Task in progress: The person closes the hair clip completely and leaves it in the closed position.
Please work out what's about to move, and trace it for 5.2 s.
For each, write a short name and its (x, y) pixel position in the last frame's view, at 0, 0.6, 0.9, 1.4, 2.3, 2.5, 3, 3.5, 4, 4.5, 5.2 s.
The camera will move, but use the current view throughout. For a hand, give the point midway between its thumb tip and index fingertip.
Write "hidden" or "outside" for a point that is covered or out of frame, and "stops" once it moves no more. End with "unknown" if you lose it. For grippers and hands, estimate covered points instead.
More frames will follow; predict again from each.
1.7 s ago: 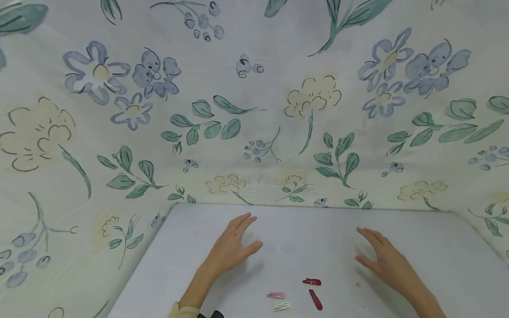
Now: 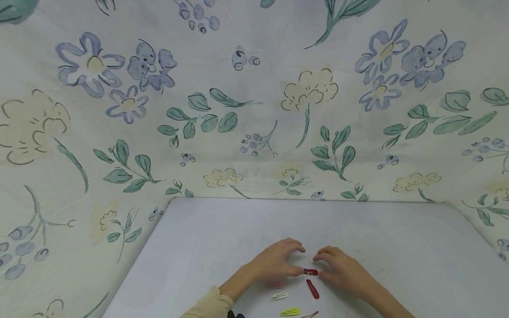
red snap hair clip: (310, 272) (310, 272) (310, 271) (310, 270) (304, 254) (300, 247) (292, 236) (288, 232) stops
left hand: (291, 260) (291, 269) (291, 268) (292, 269) (286, 251) (283, 245) (275, 235) (270, 230) stops
right hand: (303, 268) (301, 271) (301, 270) (302, 270) (294, 256) (291, 250) (284, 238) (280, 232) stops

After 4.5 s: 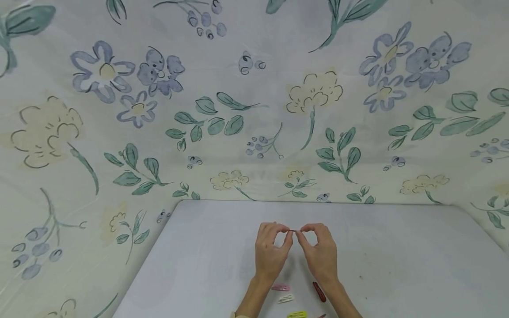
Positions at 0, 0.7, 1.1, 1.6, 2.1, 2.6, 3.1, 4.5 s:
red snap hair clip: (294, 231) (294, 230) (295, 230) (296, 230) (295, 230) (293, 231) (292, 232) (282, 229)
right hand: (286, 230) (287, 231) (287, 229) (290, 226) (287, 227) (284, 230) (283, 231) (273, 231)

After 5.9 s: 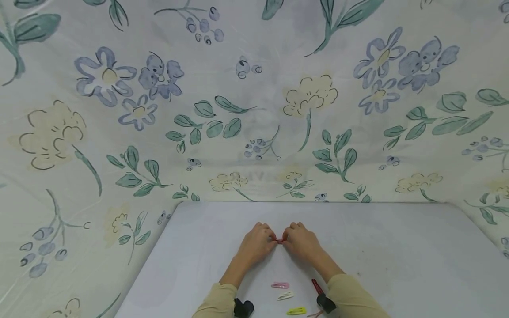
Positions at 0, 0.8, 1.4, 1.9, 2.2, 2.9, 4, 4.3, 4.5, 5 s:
pink snap hair clip: (280, 285) (280, 285) (280, 285) (280, 285) (280, 285) (280, 285) (281, 285) (281, 285) (281, 285) (286, 270)
left hand: (263, 239) (262, 239) (261, 240) (261, 244) (262, 251) (263, 277) (264, 281) (264, 281) (265, 280) (269, 267)
right hand: (272, 241) (272, 241) (273, 243) (274, 253) (272, 261) (270, 279) (270, 285) (270, 284) (270, 283) (275, 270)

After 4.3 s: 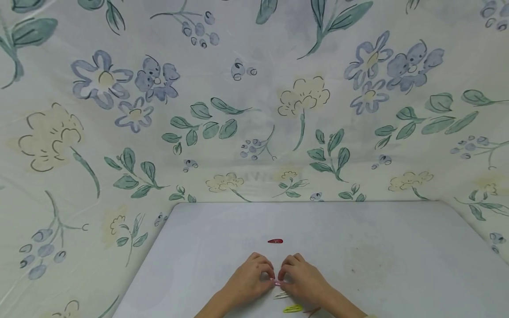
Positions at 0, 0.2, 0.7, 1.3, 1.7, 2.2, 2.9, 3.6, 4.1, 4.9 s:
pink snap hair clip: (278, 283) (278, 282) (283, 268) (287, 251) (291, 245) (292, 239) (293, 236) stops
left hand: (261, 279) (262, 278) (266, 265) (273, 249) (276, 243) (278, 237) stops
right hand: (267, 282) (267, 281) (271, 268) (279, 250) (283, 244) (284, 236) stops

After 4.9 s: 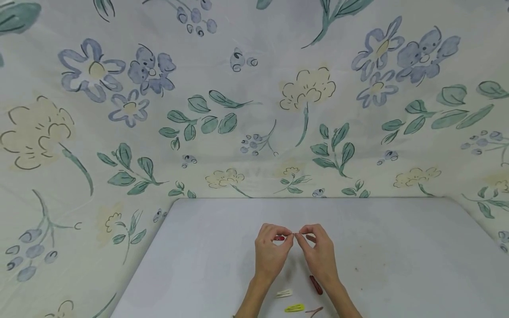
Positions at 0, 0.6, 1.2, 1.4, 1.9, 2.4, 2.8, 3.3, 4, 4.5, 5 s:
pink snap hair clip: (294, 233) (294, 233) (293, 232) (293, 232) (292, 231) (293, 232) (292, 233) (291, 233) (285, 236) (282, 237) (278, 243)
left hand: (279, 232) (278, 233) (277, 232) (276, 231) (276, 232) (276, 232) (276, 231) (275, 232) (269, 235) (265, 235) (261, 242)
right hand: (285, 232) (285, 232) (283, 231) (285, 230) (282, 230) (281, 230) (281, 232) (280, 233) (276, 237) (272, 238) (270, 243)

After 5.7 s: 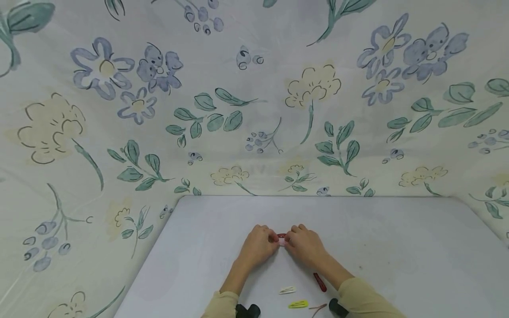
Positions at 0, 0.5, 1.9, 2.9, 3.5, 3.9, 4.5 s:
left hand: (264, 241) (264, 241) (261, 241) (270, 282) (271, 289) stops
right hand: (274, 242) (275, 243) (284, 247) (283, 280) (278, 287) stops

